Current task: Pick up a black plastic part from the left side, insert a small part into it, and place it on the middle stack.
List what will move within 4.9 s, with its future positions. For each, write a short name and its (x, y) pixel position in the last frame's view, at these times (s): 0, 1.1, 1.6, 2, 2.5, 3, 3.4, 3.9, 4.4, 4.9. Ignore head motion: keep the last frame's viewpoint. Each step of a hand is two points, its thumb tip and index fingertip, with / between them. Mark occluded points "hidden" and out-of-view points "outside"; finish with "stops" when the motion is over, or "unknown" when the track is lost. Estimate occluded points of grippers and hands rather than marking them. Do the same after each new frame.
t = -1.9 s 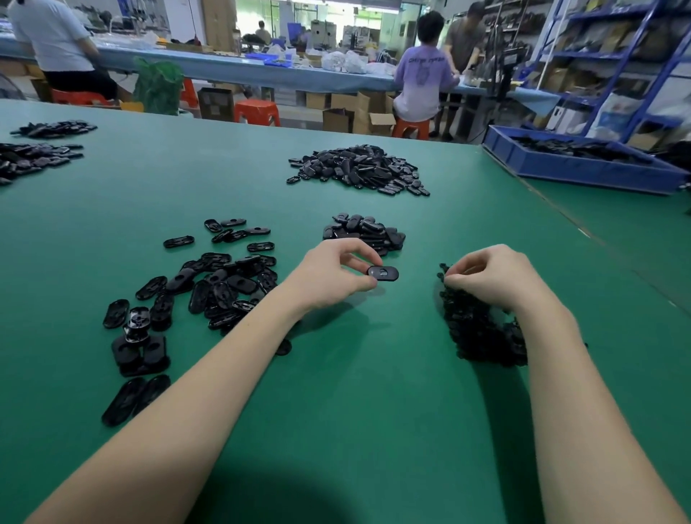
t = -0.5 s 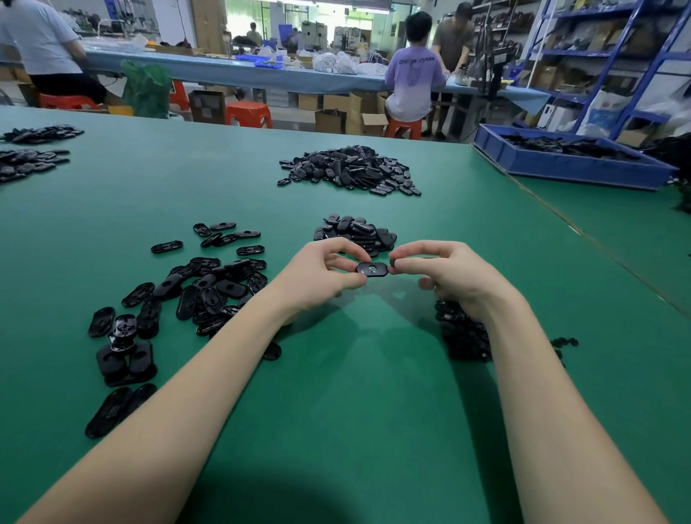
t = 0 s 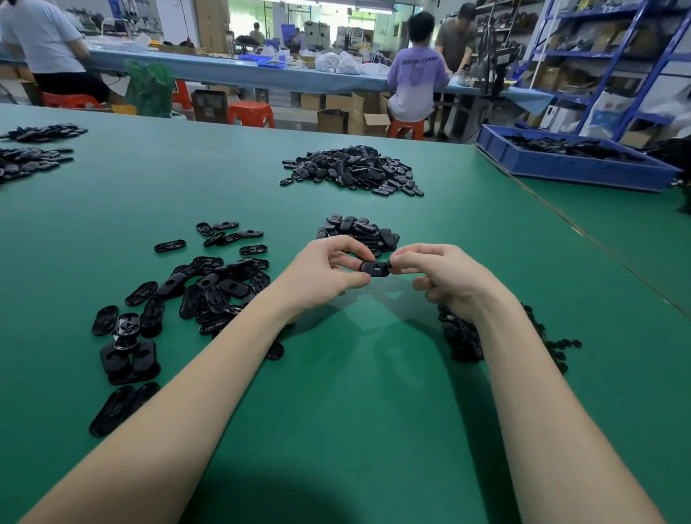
black oval plastic part: (375, 268) (372, 262) (368, 261) (366, 260) (363, 262) (355, 260) (351, 229) hidden hidden hidden
left hand: (367, 279)/(371, 261) (371, 276)/(373, 256) (362, 273)/(367, 261) (364, 271)/(364, 260) (362, 271)/(361, 261) (350, 265)/(350, 254) (324, 230)/(320, 231) (314, 222)/(314, 226) (289, 314)/(286, 289) (288, 316)/(289, 291)
right hand: (390, 261)/(389, 262) (378, 264)/(379, 262) (368, 266)/(380, 266) (371, 268)/(379, 269) (367, 270)/(379, 268) (358, 271)/(361, 257) (350, 229)/(355, 223) (344, 250)/(344, 250) (346, 274)/(346, 281) (354, 275)/(352, 282)

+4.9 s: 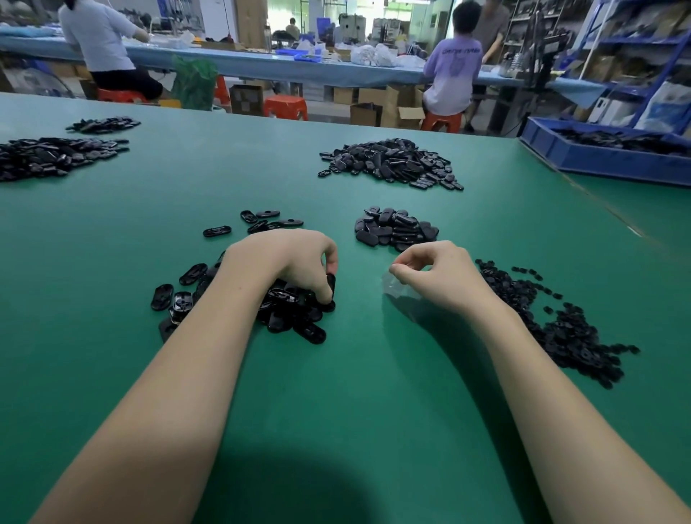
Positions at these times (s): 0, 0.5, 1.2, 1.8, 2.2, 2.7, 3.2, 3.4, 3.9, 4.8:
black oval plastic part: (329, 285) (403, 272) (430, 258) (421, 242) (415, 241) (420, 242) (420, 243) (421, 242) (413, 249) (410, 253)
left hand: (329, 303)/(329, 278) (402, 273)/(407, 269) (421, 258)/(424, 255) (410, 253)/(412, 241) (415, 251)/(426, 233) (413, 241)/(411, 237) (413, 247)/(412, 242) (409, 249)/(419, 238) (412, 257)/(413, 246) (412, 262)/(409, 250)
right hand: (394, 266)/(393, 273) (456, 259)/(454, 267) (478, 292)/(481, 289) (436, 248)/(437, 241) (424, 248)/(426, 246) (426, 248)/(432, 242) (426, 246)/(436, 239) (425, 248)/(435, 240) (413, 249)/(426, 253) (417, 258)/(426, 257)

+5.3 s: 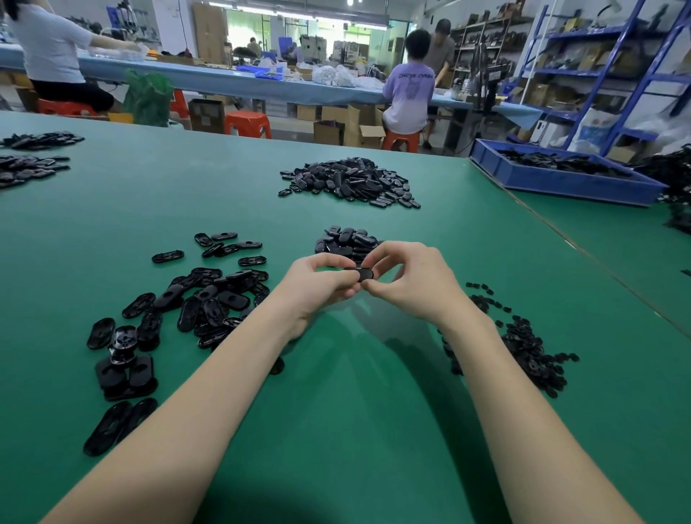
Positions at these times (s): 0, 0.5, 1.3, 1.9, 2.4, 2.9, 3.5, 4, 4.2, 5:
black oval plastic part: (362, 274) (346, 241) hidden hidden hidden hidden hidden hidden hidden hidden
black oval plastic part: hidden (285, 329) (285, 329) (339, 286) (368, 271) (374, 283) (374, 282) (369, 274) (372, 270) (368, 266)
left hand: (356, 277)/(354, 267) (308, 236)/(308, 239) (299, 322)/(289, 307) (343, 289)/(344, 277) (357, 269)/(364, 263) (368, 268)/(375, 272) (367, 267)/(373, 270) (362, 264)/(370, 266) (360, 276)/(367, 265) (364, 274)/(366, 259)
right hand: (364, 281)/(365, 269) (350, 241)/(355, 237) (342, 292)/(344, 297) (356, 282)/(348, 282) (379, 264)/(379, 269) (443, 313)/(439, 310) (436, 308)/(434, 306) (388, 263)/(384, 265) (391, 262)/(386, 258) (377, 261)/(376, 262)

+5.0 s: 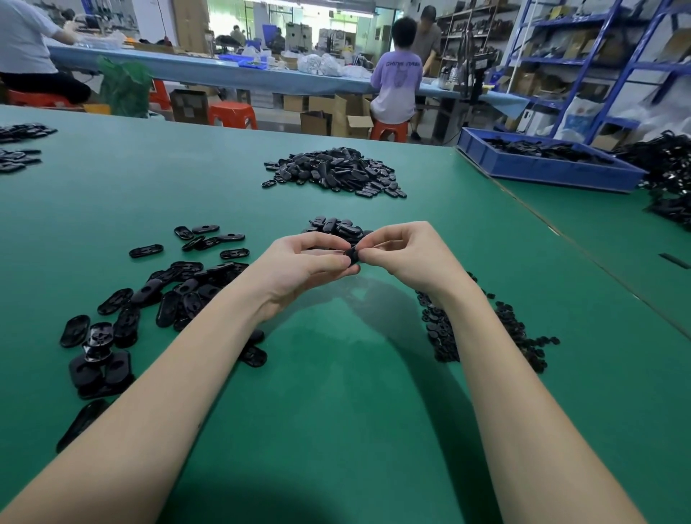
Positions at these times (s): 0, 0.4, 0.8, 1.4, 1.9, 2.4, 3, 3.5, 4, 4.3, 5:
black oval plastic part: (351, 255) (354, 256) (348, 257) (345, 254) (335, 248) (331, 231) hidden hidden hidden hidden hidden
black oval plastic part: hidden hidden hidden hidden hidden hidden hidden hidden (242, 258) (305, 242) (369, 280)
left hand: (346, 263)/(348, 249) (344, 261)/(347, 250) (345, 267)/(344, 256) (347, 263)/(344, 253) (326, 250)/(322, 245) (290, 233)/(292, 237) (234, 231)/(241, 234) (224, 264)/(233, 259) (232, 262)/(244, 249) (305, 250)/(306, 230) (366, 285)/(370, 266)
right hand: (359, 250)/(358, 251) (356, 258)/(367, 255) (352, 261)/(361, 262) (352, 259)/(362, 259) (339, 253)/(340, 242) (327, 229)/(334, 220) (303, 284)/(306, 287) (285, 295)/(290, 298) (291, 290)/(294, 295) (318, 235)/(318, 237) (420, 286)/(418, 286)

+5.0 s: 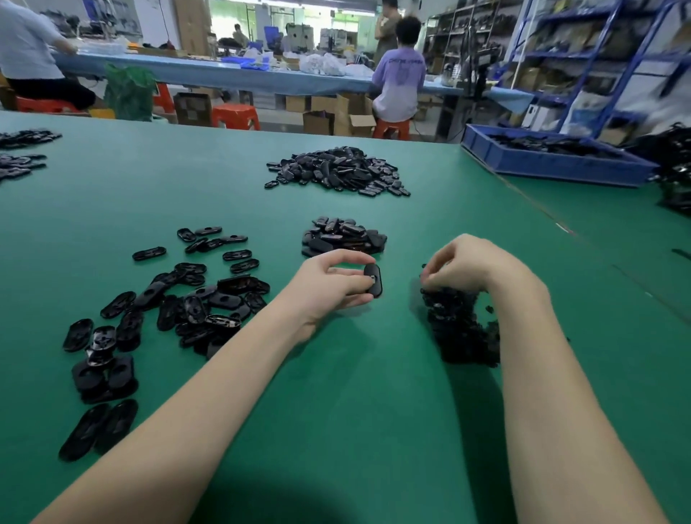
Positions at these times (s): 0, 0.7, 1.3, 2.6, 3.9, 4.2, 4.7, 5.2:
black oval plastic part: (373, 280) (367, 268) (342, 241) (347, 234) (342, 261) (334, 256) (335, 234) (321, 245)
small black round insert: hidden (394, 264) (348, 240) (352, 236) hidden hidden hidden hidden
left hand: (369, 285)/(374, 266) (365, 269)/(359, 255) (336, 251)/(331, 233) (345, 246)/(344, 225) (343, 273)/(342, 259) (334, 269)/(335, 255) (288, 229)/(287, 227) (270, 219)/(272, 222)
right hand: (425, 285)/(423, 285) (394, 272)/(399, 269) (355, 247)/(346, 237) (356, 243)/(358, 237) (348, 265)/(356, 265) (342, 262)/(348, 257) (342, 239)/(341, 231) (329, 247)/(329, 240)

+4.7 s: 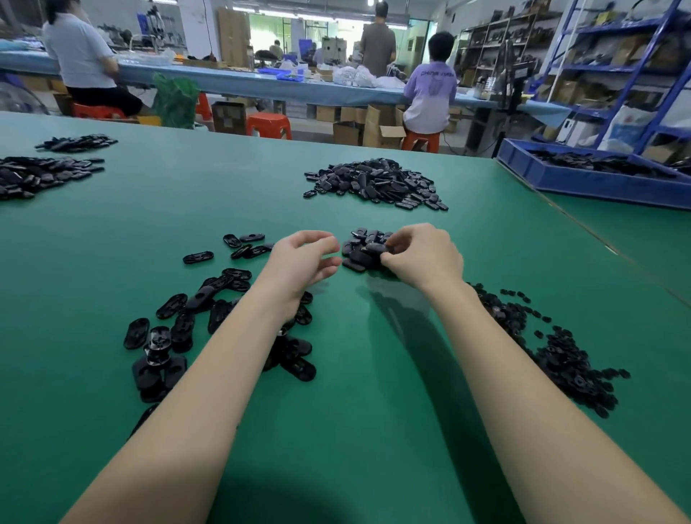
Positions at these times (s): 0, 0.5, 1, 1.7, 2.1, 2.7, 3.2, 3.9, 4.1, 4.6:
black oval plastic part: (379, 247) (364, 258) hidden hidden hidden hidden hidden hidden hidden hidden
black oval plastic part: hidden hidden hidden (333, 262) (390, 266) (404, 297) (399, 290) (403, 280) (397, 278) (400, 270)
small black round insert: hidden hidden hidden hidden hidden hidden hidden (419, 276) (401, 271) (407, 265)
left hand: (335, 241)/(334, 240) (319, 231)/(320, 234) (284, 252)/(289, 256) (331, 265)/(327, 260) (387, 271)/(383, 267) (402, 297)/(411, 281) (387, 300)/(409, 279) (391, 291)/(398, 276) (390, 288)/(395, 273) (391, 286)/(400, 267)
right hand: (386, 253)/(384, 245) (373, 261)/(372, 254) (335, 296)/(333, 298) (341, 248)/(341, 257) (390, 277)/(394, 268) (474, 329)/(467, 322) (467, 334)/(477, 317) (424, 278)/(424, 278) (408, 273)/(404, 276) (413, 266)/(408, 265)

